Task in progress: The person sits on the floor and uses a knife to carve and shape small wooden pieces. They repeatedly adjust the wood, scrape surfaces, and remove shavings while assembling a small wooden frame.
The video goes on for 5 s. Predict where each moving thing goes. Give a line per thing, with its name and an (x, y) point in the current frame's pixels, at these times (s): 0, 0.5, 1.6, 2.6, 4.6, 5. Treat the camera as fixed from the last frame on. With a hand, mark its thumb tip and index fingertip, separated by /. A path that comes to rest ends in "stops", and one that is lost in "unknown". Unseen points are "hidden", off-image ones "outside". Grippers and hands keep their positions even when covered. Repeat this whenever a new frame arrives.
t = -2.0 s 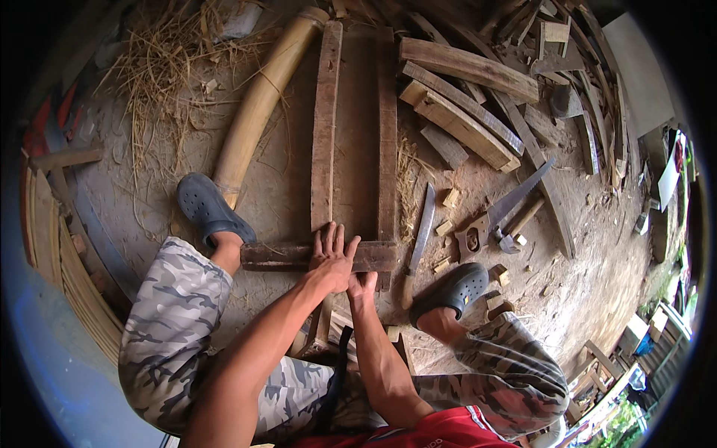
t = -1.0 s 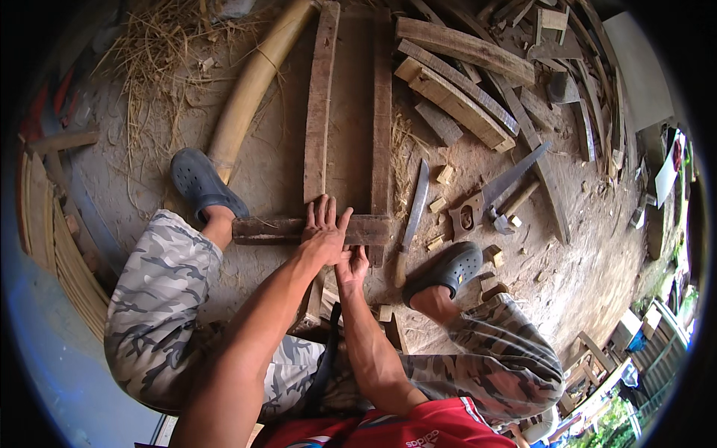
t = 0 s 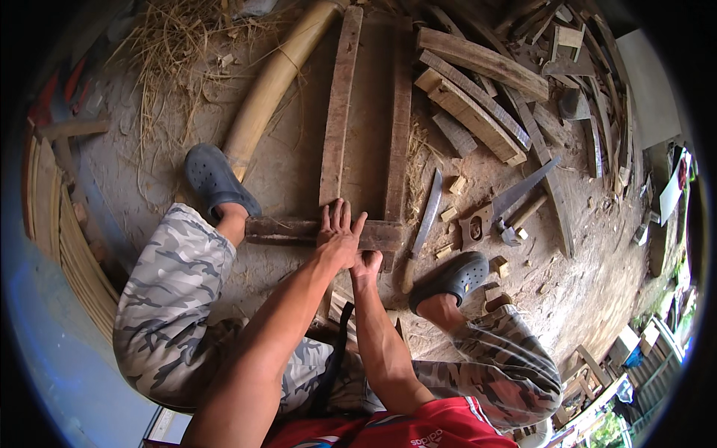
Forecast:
short brown wooden plank: (319, 232) (319, 232) (319, 233) (320, 223) (342, 198) (343, 202)
right hand: (376, 236)/(368, 221) (372, 242)/(367, 229) (377, 235)/(368, 222) (376, 270)/(373, 274) (409, 225)/(411, 210) (414, 224)/(416, 210)

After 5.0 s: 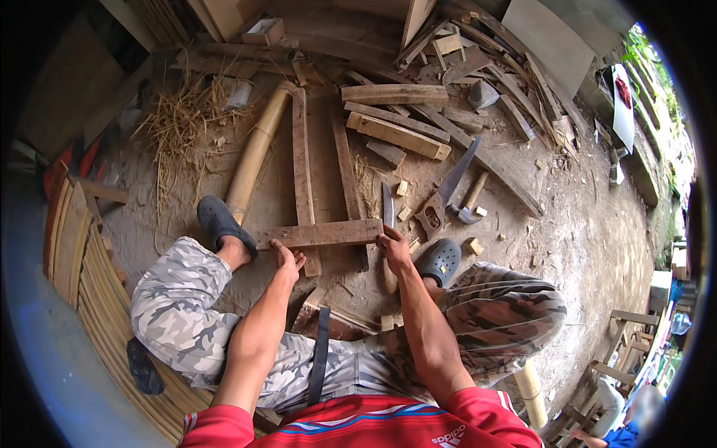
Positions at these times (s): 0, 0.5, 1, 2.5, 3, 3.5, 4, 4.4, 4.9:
short brown wooden plank: (319, 234) (321, 244) (319, 249) (312, 243) (312, 240) (310, 238) (344, 233) (349, 224) (350, 229)
hand saw with wooden handle: (448, 189) (448, 189) (448, 189) (447, 190) (453, 187) (449, 103) (441, 180) (451, 185) (415, 237)
left hand: (271, 238)/(291, 248) (289, 240)/(299, 257) (306, 232)/(298, 246) (334, 275)/(341, 229) (341, 270)/(345, 224) (340, 256)/(339, 219) (336, 236)/(341, 218) (340, 238)/(347, 211) (352, 245)/(344, 217)
right hand: (380, 234)/(380, 225) (377, 239)/(383, 230) (373, 257)/(375, 248) (408, 228)/(428, 219) (438, 190)/(437, 204) (452, 113)/(448, 125) (463, 212)/(453, 227) (465, 222)/(457, 235) (429, 277)/(425, 292)

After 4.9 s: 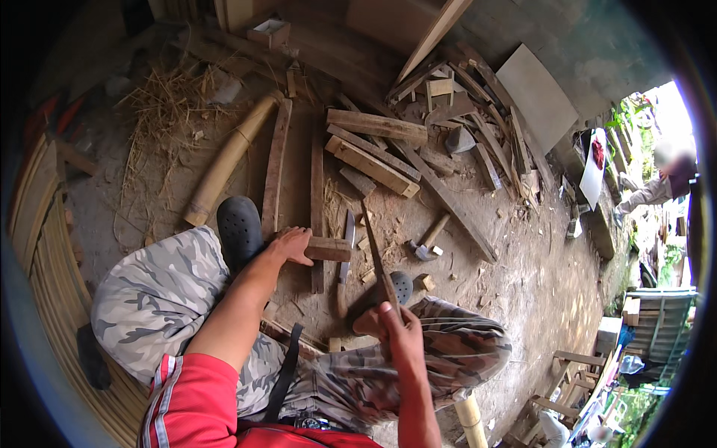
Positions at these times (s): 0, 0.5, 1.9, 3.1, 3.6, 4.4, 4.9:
hand saw with wooden handle: (380, 269) (378, 273) (350, 278) (359, 278) (356, 268) (349, 249) (349, 240)
left hand: (311, 263)/(307, 235) (326, 254)/(300, 231) (327, 252)/(304, 234) (329, 243)/(312, 221) stops
right hand: (385, 305)/(379, 318) (369, 313)/(369, 321) (346, 322)/(346, 326) (348, 335)/(359, 316) (349, 331)/(358, 312) (343, 301)/(351, 287) (339, 300)/(349, 285)

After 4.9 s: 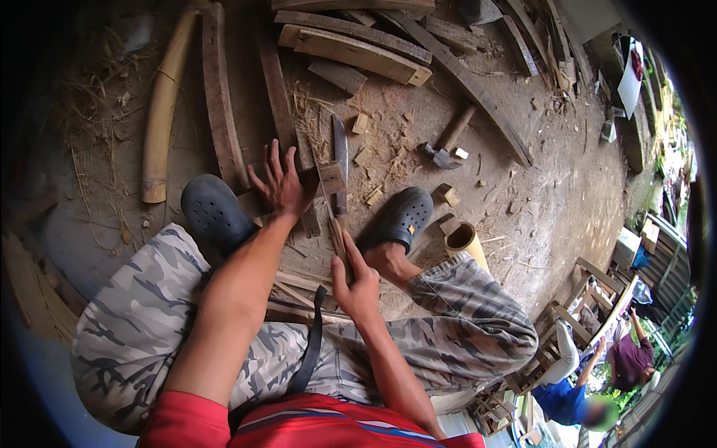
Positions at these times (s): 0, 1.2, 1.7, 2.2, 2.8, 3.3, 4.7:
hand saw with wooden handle: (329, 208) (330, 213) (334, 218) (330, 202) (339, 231) (344, 248) (345, 243)
left hand: (317, 172)/(290, 146) (313, 187)/(290, 157) (316, 169)/(288, 145) stops
right hand: (338, 263)/(349, 236) (338, 255)/(343, 236) (345, 260)/(350, 239) (342, 247)/(347, 224) (348, 266)/(353, 243) (349, 275)/(354, 255) (354, 277)/(359, 256)

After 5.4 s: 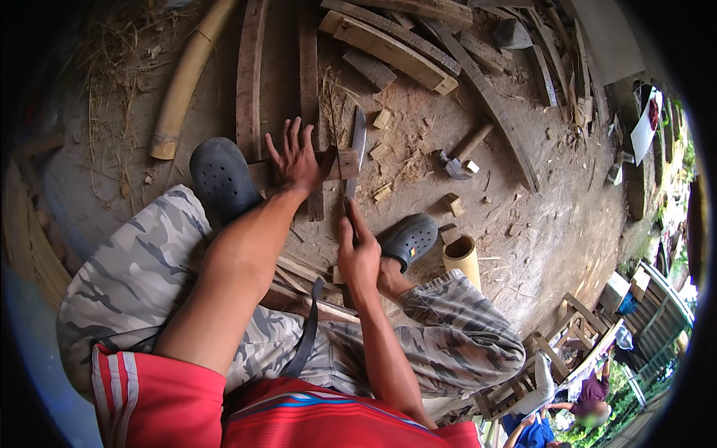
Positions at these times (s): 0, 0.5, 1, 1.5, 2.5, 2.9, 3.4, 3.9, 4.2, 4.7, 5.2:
hand saw with wooden handle: (342, 185) (345, 205) (349, 224) (348, 232) (350, 229) (349, 224) (348, 231) (349, 225) (350, 230) (347, 211) (342, 198)
left hand: (331, 149)/(307, 125) (326, 148)/(309, 124) (319, 147)/(309, 125) (317, 149)/(309, 124) (318, 152)/(308, 125) (319, 148)/(310, 125) (321, 144)/(311, 125) (329, 183)/(307, 139) (322, 202)/(308, 143) (320, 200)/(307, 143) unknown
right hand: (347, 228)/(356, 206) (351, 249)/(360, 229) (355, 263)/(363, 245) (354, 267)/(365, 244) (355, 282)/(364, 262) (352, 267)/(363, 248) (345, 277)/(365, 250) (346, 278)/(364, 247) (347, 279)/(364, 248) (345, 262)/(359, 235) (345, 256)/(354, 223)

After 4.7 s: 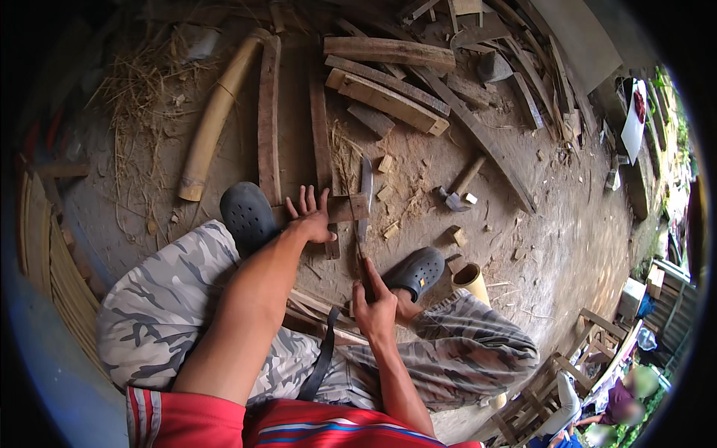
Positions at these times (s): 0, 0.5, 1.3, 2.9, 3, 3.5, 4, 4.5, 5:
hand saw with wooden handle: (360, 244) (354, 233) (358, 243) (365, 280) (364, 278) (358, 239) (354, 208) (353, 214) (356, 218)
right hand: (360, 289)/(371, 265) (359, 284)/(366, 255) (361, 291)/(370, 260) (369, 324)/(376, 286) (367, 317)/(375, 281) (364, 296)/(372, 263) (358, 272)/(366, 243) stops

